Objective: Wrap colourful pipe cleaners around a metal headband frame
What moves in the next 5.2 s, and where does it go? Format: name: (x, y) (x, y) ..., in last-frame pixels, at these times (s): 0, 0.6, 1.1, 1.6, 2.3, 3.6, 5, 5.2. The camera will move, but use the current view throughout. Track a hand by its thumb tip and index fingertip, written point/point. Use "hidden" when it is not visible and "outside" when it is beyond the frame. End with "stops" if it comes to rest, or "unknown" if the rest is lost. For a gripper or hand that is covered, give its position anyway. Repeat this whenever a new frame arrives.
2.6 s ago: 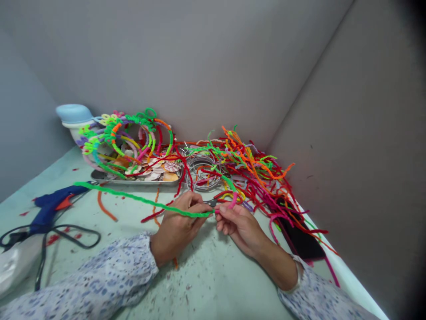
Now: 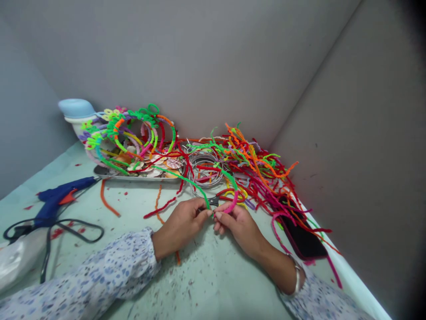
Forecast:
long green pipe cleaner: (186, 180) (189, 177) (188, 176) (189, 175) (188, 173) (186, 174) (178, 178) (188, 182)
left hand: (209, 211)/(205, 220) (211, 215)/(216, 214) (211, 215)/(217, 212) (212, 215)/(218, 212) (212, 214)/(216, 213) (211, 214)/(214, 211) (211, 216)/(213, 216) (210, 217)/(212, 218)
right hand: (215, 213)/(215, 214) (224, 209)/(222, 212) (222, 211)/(220, 212) (223, 212)/(221, 211) (222, 212)/(221, 214) (221, 211)/(219, 212) (219, 214)/(218, 214) (218, 215)/(218, 215)

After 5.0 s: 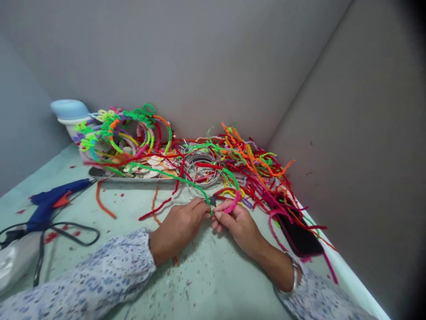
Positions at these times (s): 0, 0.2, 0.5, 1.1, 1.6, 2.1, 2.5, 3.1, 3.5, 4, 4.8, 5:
metal headband partly wrapped in red, green and pink: (236, 201) (235, 201) (236, 201) (238, 199) (242, 195) (244, 193) (233, 197) (237, 194) (238, 194) (238, 197) (240, 207) (237, 211)
long green pipe cleaner: (174, 178) (185, 182) (170, 182) (171, 180) (186, 168) (203, 163) (194, 175) (169, 191) (168, 185) (157, 188) (152, 193) (151, 193)
left hand: (208, 215)/(211, 215) (207, 216)/(209, 218) (209, 214)/(212, 214) (209, 215)/(214, 212) (171, 168)/(167, 154) (185, 173)/(186, 173) (209, 201)/(208, 193) (196, 185)/(199, 192) (213, 213)/(213, 203) (211, 210)/(213, 214) (210, 208)/(212, 211) (210, 207)/(210, 212)
right hand: (216, 213)/(216, 213) (215, 214)/(215, 214) (217, 212)/(216, 212) (219, 210)/(217, 210) (224, 205)/(223, 205) (228, 201)/(227, 202) (224, 210)/(223, 210) (226, 209)/(224, 209) (225, 205)/(223, 206) (221, 209)/(218, 209) (217, 210)/(214, 211) (216, 212)/(212, 214)

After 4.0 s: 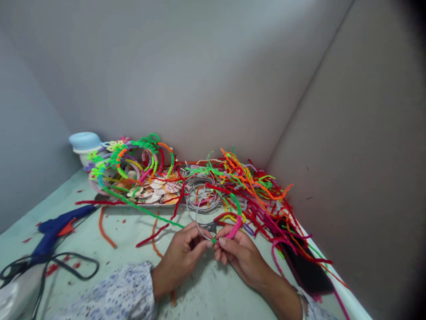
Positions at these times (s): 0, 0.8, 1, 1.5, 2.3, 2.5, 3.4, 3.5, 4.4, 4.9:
metal headband partly wrapped in red, green and pink: (238, 226) (241, 237) (237, 241) (228, 253) (226, 250) (234, 239) (237, 224) (235, 224) (233, 226) (232, 227)
long green pipe cleaner: (158, 217) (154, 222) (153, 222) (153, 221) (152, 221) (152, 221) (164, 224) (162, 225) (176, 211) (189, 208)
left hand: (211, 241)/(213, 245) (210, 237)/(212, 240) (210, 237)/(211, 242) (212, 239)/(207, 241) (210, 236)/(208, 237) (209, 237)/(209, 238) (201, 240)/(208, 229) (202, 240)/(210, 232) (204, 242)/(210, 244) (206, 244)/(209, 249)
right hand: (221, 239)/(218, 239) (217, 240)/(215, 241) (217, 242)/(213, 243) (218, 248)/(209, 242) (216, 245)/(207, 237) (219, 235)/(213, 231) (223, 230)/(216, 233) (222, 231)/(215, 235) (219, 237)/(213, 238) (216, 240)/(212, 241)

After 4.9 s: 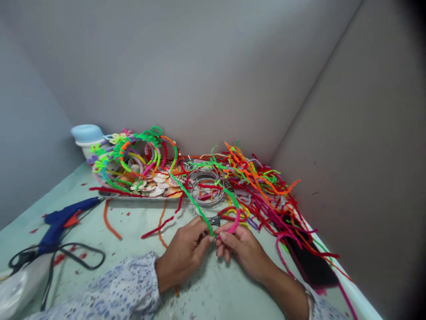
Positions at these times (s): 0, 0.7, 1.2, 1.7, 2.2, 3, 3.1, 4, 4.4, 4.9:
long green pipe cleaner: (193, 202) (195, 200) (192, 200) (188, 200) (180, 200) (189, 194) (192, 195) (187, 187) stops
left hand: (210, 237)/(214, 242) (211, 234)/(212, 242) (211, 234)/(210, 243) (211, 233)/(210, 243) (210, 234)/(210, 243) (212, 237)/(213, 236) (212, 237)/(215, 237) (211, 233)/(218, 233) (211, 234)/(217, 236) (211, 235)/(217, 232)

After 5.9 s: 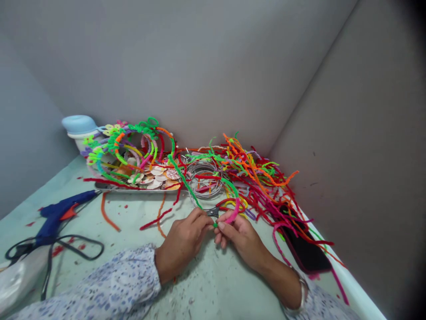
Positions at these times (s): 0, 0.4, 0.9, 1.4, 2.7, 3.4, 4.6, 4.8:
metal headband partly wrapped in red, green and pink: (237, 210) (238, 208) (237, 207) (236, 210) (242, 207) (240, 210) (242, 221) (239, 226)
long green pipe cleaner: (189, 188) (190, 186) (195, 190) (195, 193) (178, 208) (169, 215) stops
left hand: (209, 226)/(214, 227) (209, 225)/(215, 223) (187, 209)/(200, 189) (189, 205)/(198, 185) (206, 218)/(209, 213) (214, 227)/(219, 226) (212, 221)/(215, 226) (214, 223)/(216, 230)
right hand: (220, 222)/(220, 223) (221, 220)/(221, 222) (225, 221)/(226, 224) (228, 224)/(228, 225) (229, 218)/(229, 219) (224, 222)/(224, 223) (220, 224)/(217, 226) (220, 227)/(215, 229)

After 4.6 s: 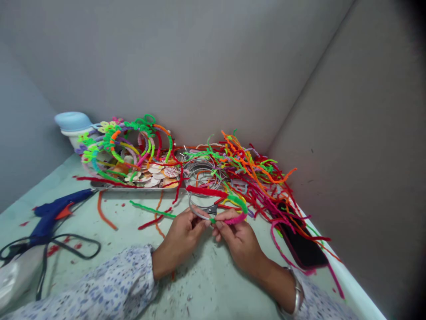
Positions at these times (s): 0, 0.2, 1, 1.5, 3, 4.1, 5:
metal headband partly wrapped in red, green and pink: (240, 218) (237, 222) (253, 199) (234, 205) (232, 208) (232, 210) (233, 206)
long green pipe cleaner: (166, 214) (166, 215) (179, 195) (143, 239) (164, 197) (173, 194) (173, 192)
left hand: (210, 218)/(213, 223) (212, 220)/(214, 228) (217, 242)/(222, 244) (205, 220)/(209, 213) (208, 222)/(205, 231) (207, 220)/(205, 230) (208, 225)/(216, 221)
right hand: (218, 222)/(215, 223) (218, 224)/(213, 226) (233, 205)/(231, 206) (223, 212)/(220, 217) (220, 219)/(219, 222) (217, 223)/(217, 226) (221, 217)/(221, 220)

